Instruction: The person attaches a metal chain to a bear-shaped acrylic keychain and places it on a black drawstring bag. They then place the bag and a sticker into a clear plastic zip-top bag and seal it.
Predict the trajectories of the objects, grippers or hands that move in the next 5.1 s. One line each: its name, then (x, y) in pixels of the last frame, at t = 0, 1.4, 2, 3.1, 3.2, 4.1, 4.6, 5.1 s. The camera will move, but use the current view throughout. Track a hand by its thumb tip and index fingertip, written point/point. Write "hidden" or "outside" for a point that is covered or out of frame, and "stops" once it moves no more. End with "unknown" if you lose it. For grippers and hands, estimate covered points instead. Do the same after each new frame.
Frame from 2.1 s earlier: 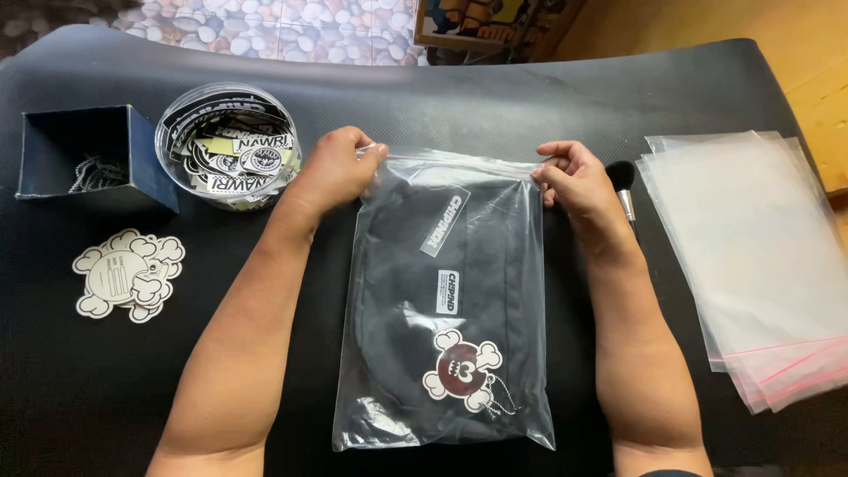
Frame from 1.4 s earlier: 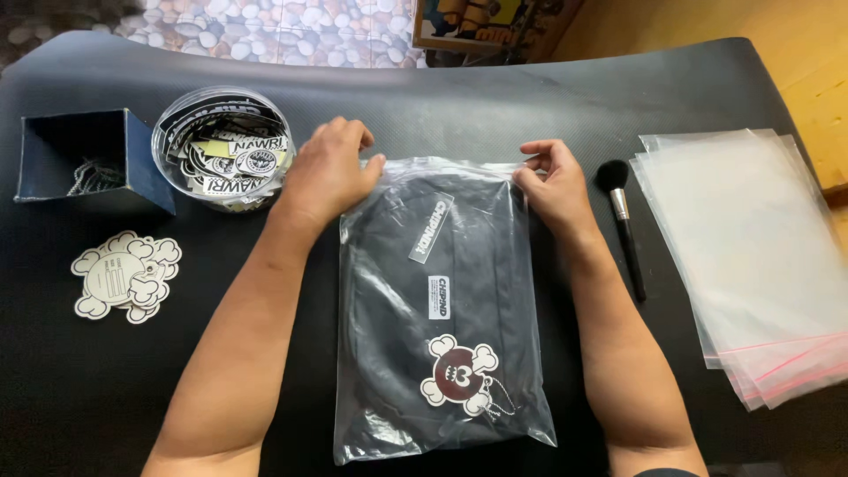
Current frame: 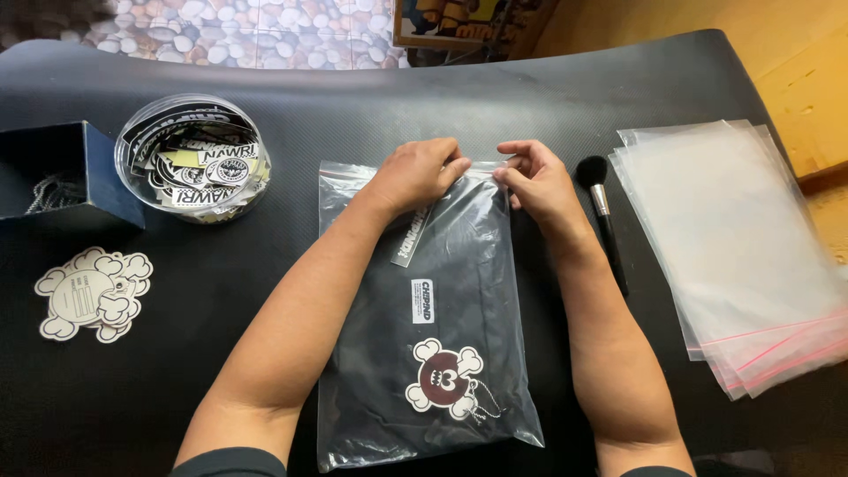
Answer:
right hand: (496, 172)/(501, 149) (493, 175)/(491, 172) (496, 162)/(493, 169) (492, 153)/(486, 153) (491, 152)/(488, 152) (478, 167)/(479, 167) (473, 165)/(475, 163) (471, 169)/(471, 163)

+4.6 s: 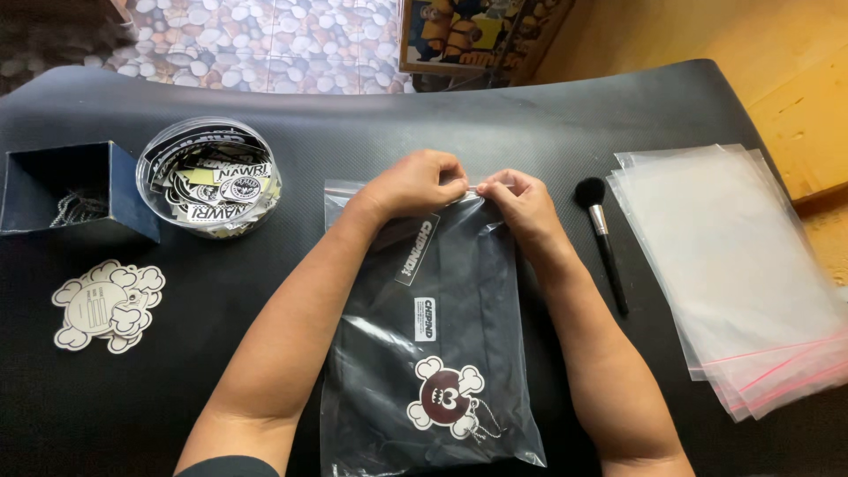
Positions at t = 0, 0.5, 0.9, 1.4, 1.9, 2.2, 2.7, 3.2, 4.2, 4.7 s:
left hand: (468, 189)/(460, 190) (464, 190)/(456, 187) (464, 192)/(456, 189) (458, 190)/(450, 189) (460, 192)/(453, 189) (457, 191)/(451, 192) (448, 191)/(446, 194) (457, 189)/(449, 196) (459, 194)/(451, 198) (449, 196)/(439, 192)
right hand: (475, 186)/(477, 184) (473, 189)/(474, 184) (470, 190)/(471, 186) (480, 190)/(484, 169) (478, 195)/(471, 168) (477, 193)/(472, 165) (478, 195)/(472, 172) (476, 193)/(474, 168) (473, 197)/(464, 169) (471, 198)/(463, 173)

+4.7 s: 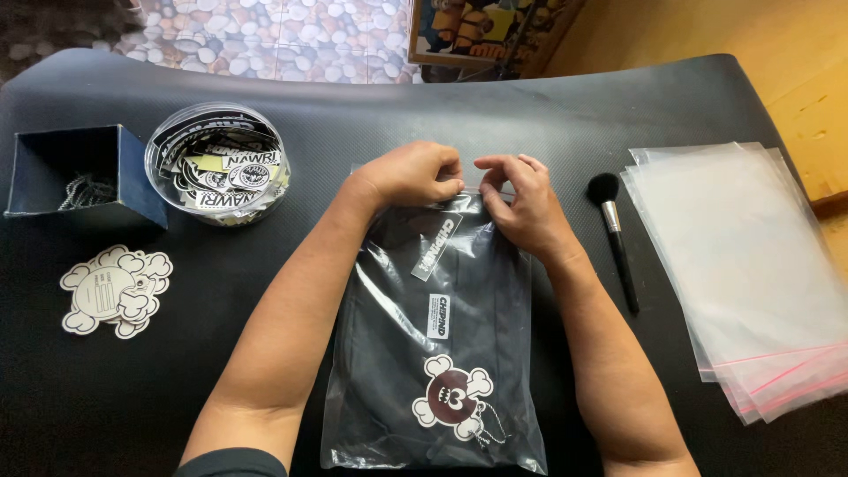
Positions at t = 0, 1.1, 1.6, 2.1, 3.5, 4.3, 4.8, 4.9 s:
left hand: (461, 188)/(449, 184) (454, 193)/(441, 188) (444, 190)/(431, 187) (440, 186)/(422, 187) (424, 182)/(418, 181) stops
right hand: (483, 191)/(475, 165) (471, 197)/(464, 161) (473, 194)/(467, 161) (476, 192)/(470, 159) (466, 186)/(467, 179) (453, 189)/(457, 183) stops

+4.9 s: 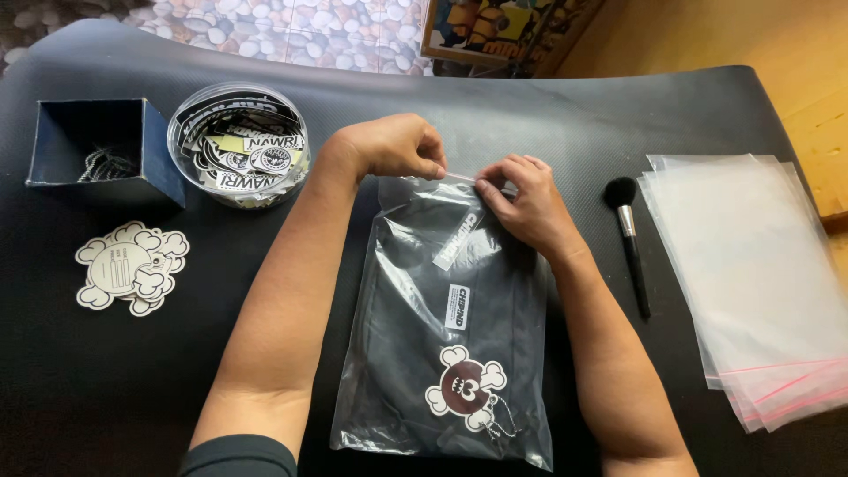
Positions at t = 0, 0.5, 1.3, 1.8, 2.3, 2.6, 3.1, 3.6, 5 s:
left hand: (446, 177)/(439, 174) (450, 170)/(438, 172) (472, 180)/(459, 176) (477, 179)/(460, 178) (461, 177)/(454, 175) (458, 177)/(441, 174) (449, 173)/(433, 170) (439, 170)/(419, 165) (413, 160)/(406, 166)

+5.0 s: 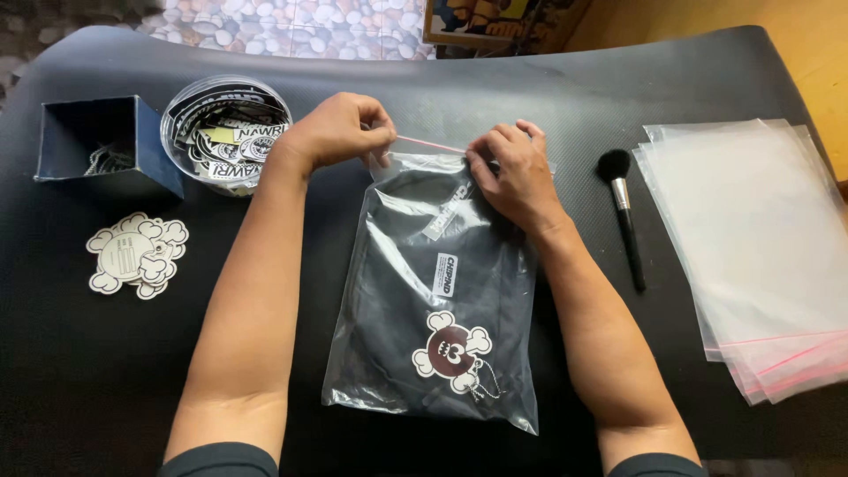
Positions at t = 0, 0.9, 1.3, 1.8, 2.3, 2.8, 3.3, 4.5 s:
left hand: (394, 140)/(390, 147) (386, 137)/(385, 142) (375, 133)/(376, 138) (364, 131)/(362, 137) (355, 129)/(358, 137) (403, 158)/(400, 152) (409, 179)/(400, 176) (401, 168)/(375, 132)
right hand: (467, 154)/(473, 153) (463, 155)/(469, 152) (517, 161)/(512, 152) (521, 153)/(522, 125) (528, 146)/(532, 127) (482, 166)/(489, 159) (486, 170)/(486, 167) (484, 176)/(494, 143)

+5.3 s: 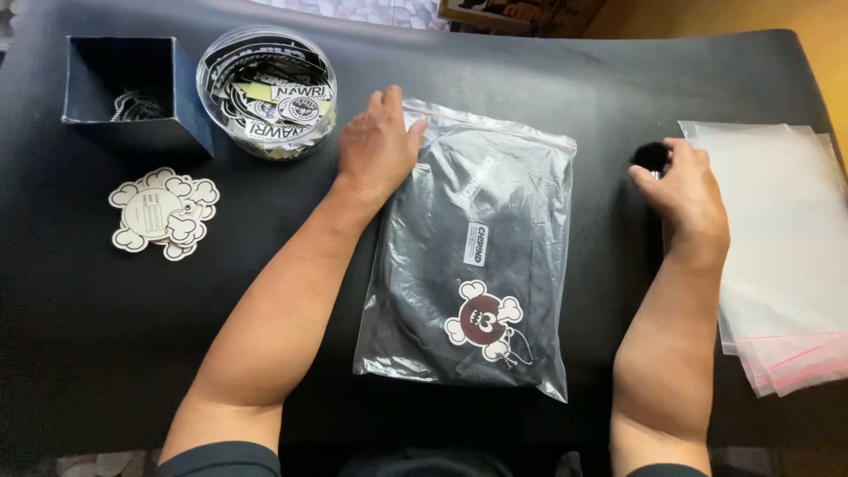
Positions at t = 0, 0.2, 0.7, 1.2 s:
black makeup brush with silver ferrule: (656, 216) (656, 216) (640, 170) (468, 218)
left hand: (427, 122)/(397, 108) (418, 120)/(396, 110) (408, 104)/(402, 111) (404, 100)/(399, 109)
right hand: (635, 170)/(667, 142) (647, 215)/(682, 201) (648, 192)/(648, 159) (482, 245)/(480, 221)

